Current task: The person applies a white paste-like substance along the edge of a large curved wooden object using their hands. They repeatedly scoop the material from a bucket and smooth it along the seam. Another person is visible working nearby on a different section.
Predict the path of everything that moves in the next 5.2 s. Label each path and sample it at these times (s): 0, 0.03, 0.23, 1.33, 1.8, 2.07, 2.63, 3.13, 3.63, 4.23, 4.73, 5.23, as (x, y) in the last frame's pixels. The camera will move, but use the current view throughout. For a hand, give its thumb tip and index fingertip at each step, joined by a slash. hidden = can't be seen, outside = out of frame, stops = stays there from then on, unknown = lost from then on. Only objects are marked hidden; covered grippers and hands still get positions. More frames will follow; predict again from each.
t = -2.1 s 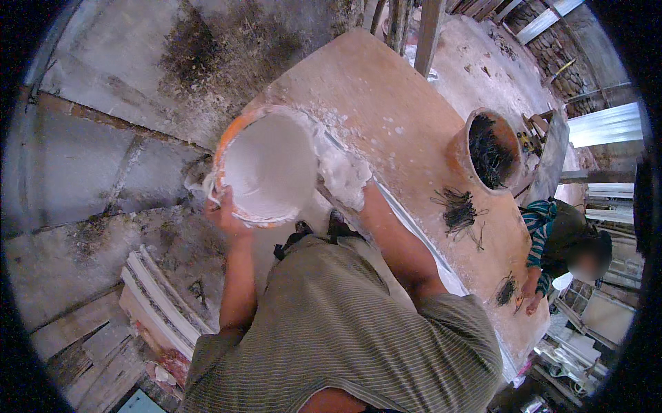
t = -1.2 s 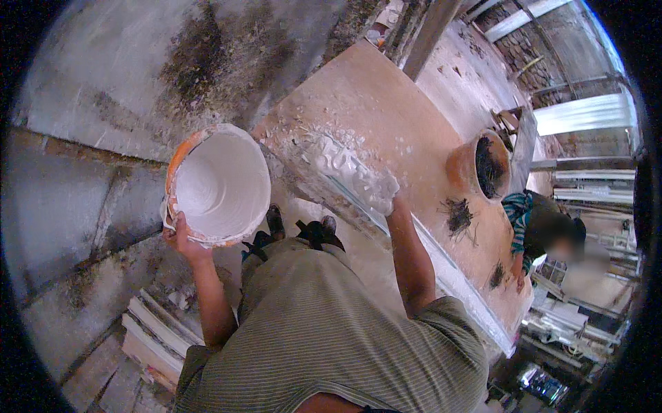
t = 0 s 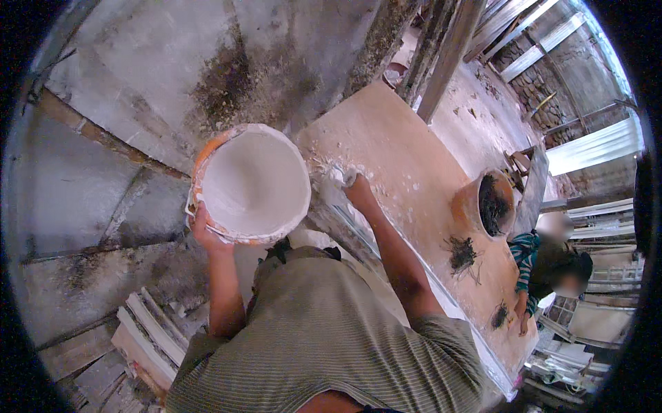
orange plaster-coated bucket: (250, 185) (250, 184) (250, 182) (280, 169) (310, 120) (334, 128) (356, 155) (344, 170) (298, 175) (283, 180) (269, 190) (278, 196)
left hand: (200, 206)/(202, 189) (198, 204)/(201, 187) (199, 205)/(202, 188) (235, 185)/(228, 170) (288, 151)/(276, 140) (289, 146)/(283, 130) (318, 180)/(307, 163) (334, 208)/(332, 195) (234, 185)/(245, 168) (213, 199)/(226, 178) (205, 217)/(214, 196) (227, 226)/(224, 206)
right hand: (342, 181)/(350, 175) (342, 181)/(348, 175) (346, 172)/(351, 162) (312, 130)/(316, 116) (341, 178)/(336, 168) (363, 166)/(364, 155) (347, 168)/(353, 159) (352, 158)/(338, 151) (393, 210)/(396, 207) (374, 211)/(378, 200) (343, 130)/(345, 121) (263, 185)/(254, 178)

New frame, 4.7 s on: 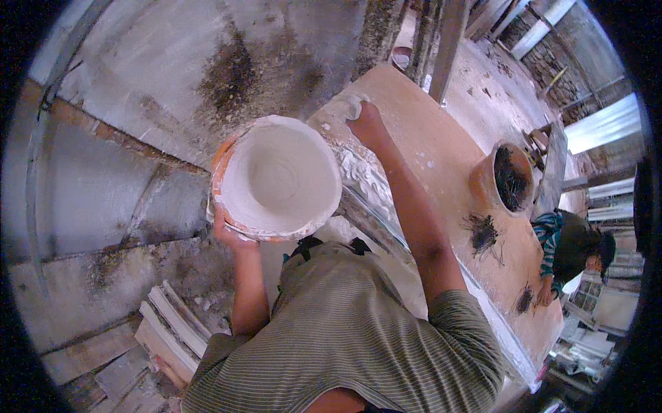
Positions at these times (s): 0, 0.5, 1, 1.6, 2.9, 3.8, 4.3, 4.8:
orange plaster-coated bucket: (277, 179) (285, 183) (301, 165) (333, 148) (343, 212) (175, 343) (174, 368) (176, 370)
left hand: (216, 208)/(224, 188) (238, 215)/(234, 197) (264, 209)/(252, 197) (309, 201)/(304, 196) (297, 218)/(296, 207) (178, 364)/(174, 356) (194, 387)/(190, 382) (255, 393)/(265, 394)
right hand: (345, 115)/(345, 105) (269, 172)/(261, 168) (274, 189)/(267, 181) (317, 163)/(317, 146) (390, 175)/(383, 171) (361, 171)/(362, 163) (199, 216)/(190, 199) (136, 303)/(128, 306)

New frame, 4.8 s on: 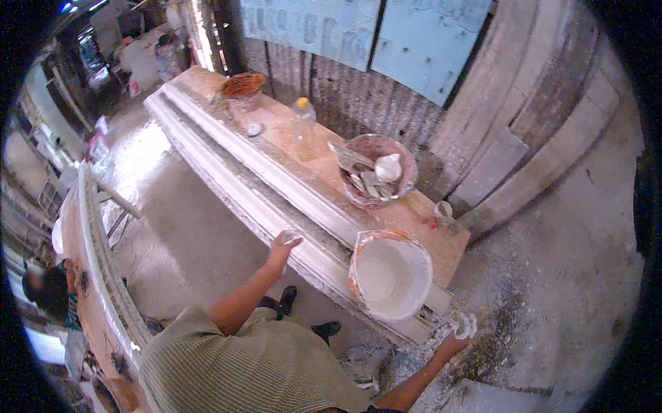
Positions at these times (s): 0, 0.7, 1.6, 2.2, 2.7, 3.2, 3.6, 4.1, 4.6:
small plaster-covered scraper: (292, 236) (190, 225) (160, 171) (151, 148) (130, 175) (111, 191) (84, 185) (83, 201) (86, 202)
left hand: (299, 240)/(293, 232) (199, 231)/(192, 220) (167, 173)/(163, 170) (156, 149)/(154, 143) (135, 171)/(131, 174) (114, 184)/(111, 193) (87, 181)/(84, 185) (81, 202)/(75, 207) (86, 202)/(82, 205)
right hand: (453, 328)/(467, 318) (363, 259)/(378, 251) (253, 149)/(254, 143) (163, 149)/(165, 151) (141, 150)/(143, 151) (150, 141)/(150, 136) (143, 145)/(143, 143) (134, 150)/(139, 148) (140, 153)/(145, 151)

